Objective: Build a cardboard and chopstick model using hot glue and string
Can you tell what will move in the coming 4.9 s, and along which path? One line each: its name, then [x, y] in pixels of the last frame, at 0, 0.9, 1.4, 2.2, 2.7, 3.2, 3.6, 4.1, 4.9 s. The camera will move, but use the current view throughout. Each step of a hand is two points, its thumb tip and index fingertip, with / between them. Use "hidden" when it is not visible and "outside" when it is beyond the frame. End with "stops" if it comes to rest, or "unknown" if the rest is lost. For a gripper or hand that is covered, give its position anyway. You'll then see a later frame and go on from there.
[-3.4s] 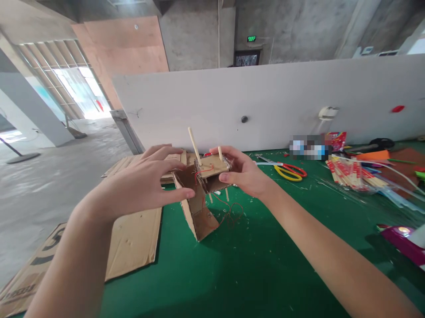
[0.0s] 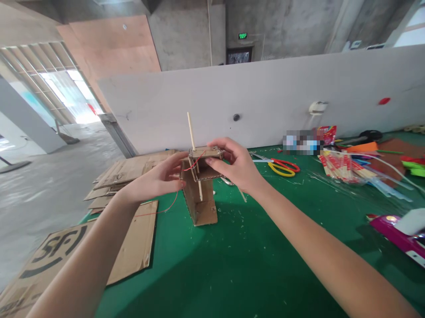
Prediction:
small cardboard box: [206, 163] [193, 162] [186, 155] [195, 160] [199, 165] [194, 161] [202, 171] [200, 179] [199, 185]
wooden chopstick: [195, 155] [180, 159] [168, 150] [176, 154] [178, 158] [178, 159] [192, 171] [193, 179] [191, 185]
wooden chopstick: [239, 189] [228, 190] [212, 175] [210, 163] [213, 169] [205, 170] [211, 175] [209, 184] [208, 185]
left hand: [192, 184]/[198, 156] [191, 152]/[192, 149] [179, 151]/[181, 140] [192, 159]/[190, 145] [195, 170]/[192, 151] [193, 165]/[166, 121] [204, 180]/[192, 136] [203, 180]/[196, 144] [198, 187]/[198, 153]
right hand: [206, 159]/[207, 150] [216, 160]/[215, 169] [202, 174]/[205, 191] [199, 170]/[211, 184] [203, 173]/[209, 185] [206, 172]/[196, 153] [214, 163]/[197, 163] [213, 171]/[196, 170] [209, 202]/[200, 192]

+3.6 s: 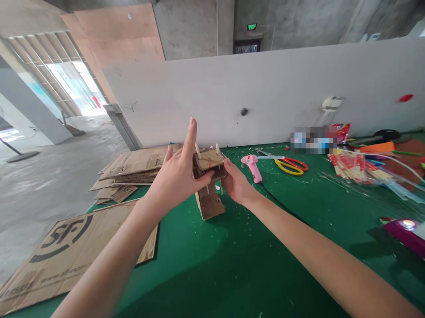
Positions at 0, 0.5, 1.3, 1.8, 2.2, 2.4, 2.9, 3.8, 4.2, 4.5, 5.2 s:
small cardboard box: [211, 164] [208, 173] [206, 179] [211, 176] [207, 176] [207, 175] [208, 175] [209, 175] stops
folded cardboard frame: [210, 198] [210, 198] [209, 192] stops
wooden chopstick: [201, 164] [201, 173] [198, 179] [202, 178] [199, 178] [199, 177] [202, 177] [202, 176] [202, 177] [200, 177] [203, 173]
wooden chopstick: [220, 170] [216, 179] [215, 180] [218, 177] [215, 176] [215, 174] stops
left hand: [213, 174]/[201, 126] [212, 174]/[205, 135] [206, 181]/[206, 146] [206, 185]/[205, 145] [201, 185]/[205, 144] [201, 185]/[202, 142] [201, 181]/[204, 149] [205, 171]/[207, 148] [206, 177]/[212, 170] [205, 176]/[210, 170] [208, 178]/[212, 169]
right hand: [223, 157]/[205, 157] [221, 165]/[203, 164] [216, 197]/[207, 186] [211, 190]/[208, 178] [209, 192]/[207, 177] [207, 190]/[208, 176] [209, 188]/[210, 175] [210, 189]/[211, 177] [209, 189]/[211, 178] [207, 189]/[211, 178] [212, 189]/[212, 175]

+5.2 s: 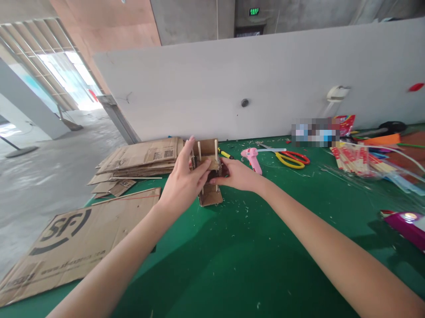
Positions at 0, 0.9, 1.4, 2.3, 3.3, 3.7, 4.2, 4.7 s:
folded cardboard frame: [209, 184] [209, 184] [203, 180] [201, 178] [204, 183] stops
left hand: [206, 171]/[211, 162] [200, 173]/[196, 158] [212, 212]/[207, 197] [203, 210]/[199, 212] unknown
right hand: [211, 182]/[211, 168] [205, 180]/[207, 167] [205, 179]/[207, 167] [202, 180]/[208, 170] [203, 180]/[208, 168] [203, 180]/[209, 170] [204, 179]/[211, 171] [245, 187]/[262, 184]

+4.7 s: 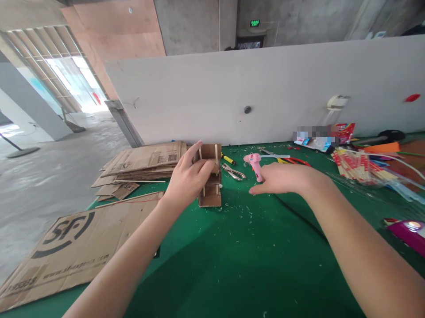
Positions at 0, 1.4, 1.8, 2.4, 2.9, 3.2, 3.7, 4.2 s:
wooden chopstick: [202, 170] [200, 155] [201, 154] [200, 155] [200, 157] [201, 157] [203, 169] [202, 164]
pink hot glue gun: [254, 163] [254, 174] [250, 187] [243, 189] stops
right hand: [251, 192]/[267, 190] [249, 184]/[250, 189] [248, 199]/[253, 204] [240, 198]/[251, 209] [237, 198]/[249, 207] [237, 199]/[248, 206] [239, 200]/[250, 208] [238, 200]/[251, 209]

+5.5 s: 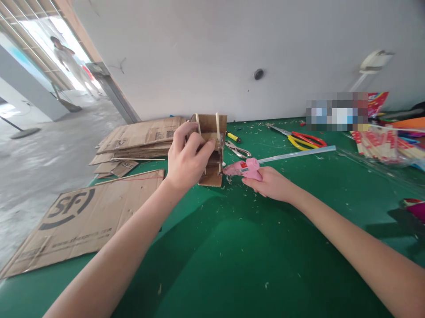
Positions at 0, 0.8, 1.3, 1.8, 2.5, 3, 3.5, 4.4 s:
small cardboard box: [210, 148] [210, 127] [170, 98] [173, 99] [175, 100] [179, 103] stops
wooden chopstick: [201, 140] [195, 121] [152, 100] [154, 103] [156, 105] stops
wooden chopstick: [218, 143] [217, 111] [164, 78] [166, 81] [170, 83] stops
pink hot glue gun: [247, 169] [230, 178] [210, 168] [209, 171] [207, 172] [207, 172] [207, 174] [221, 169]
left hand: [208, 144]/[213, 147] [202, 123]/[206, 122] [143, 99]/[154, 92] [144, 99]/[157, 94] [149, 102]/[157, 97] [151, 102]/[161, 98] stops
right hand: [243, 180]/[258, 189] [229, 187]/[232, 193] [217, 180]/[226, 190] [215, 182]/[224, 192] [214, 183]/[225, 195] [215, 183]/[223, 195] [215, 184]/[222, 197] [227, 179]/[232, 191]

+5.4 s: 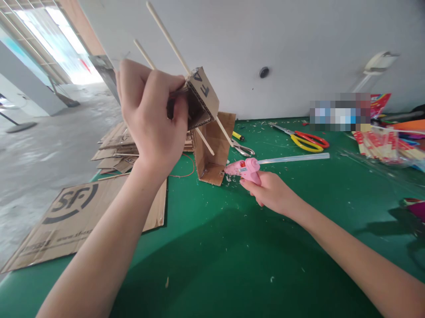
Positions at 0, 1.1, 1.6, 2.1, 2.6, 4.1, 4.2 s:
small cardboard box: [198, 99] [218, 125] [219, 137] [217, 137] [216, 141] stops
wooden chopstick: [175, 97] [201, 119] [209, 132] [207, 132] [208, 135] stops
wooden chopstick: [191, 75] [221, 112] [228, 133] [226, 134] [225, 137] [225, 141] [225, 141]
pink hot glue gun: [246, 170] [272, 151] [276, 136] [285, 132] stops
left hand: [170, 100]/[183, 94] [205, 120]/[210, 113] [212, 133]/[224, 132] [211, 131]/[223, 133] [212, 135]/[220, 138] [214, 139]/[213, 146] [215, 139]/[213, 146]
right hand: [242, 181]/[255, 193] [262, 161]/[264, 171] [269, 142]/[272, 151] [271, 165]/[294, 170] [225, 142]/[225, 128] [224, 151]/[226, 141] [224, 151]/[226, 141]

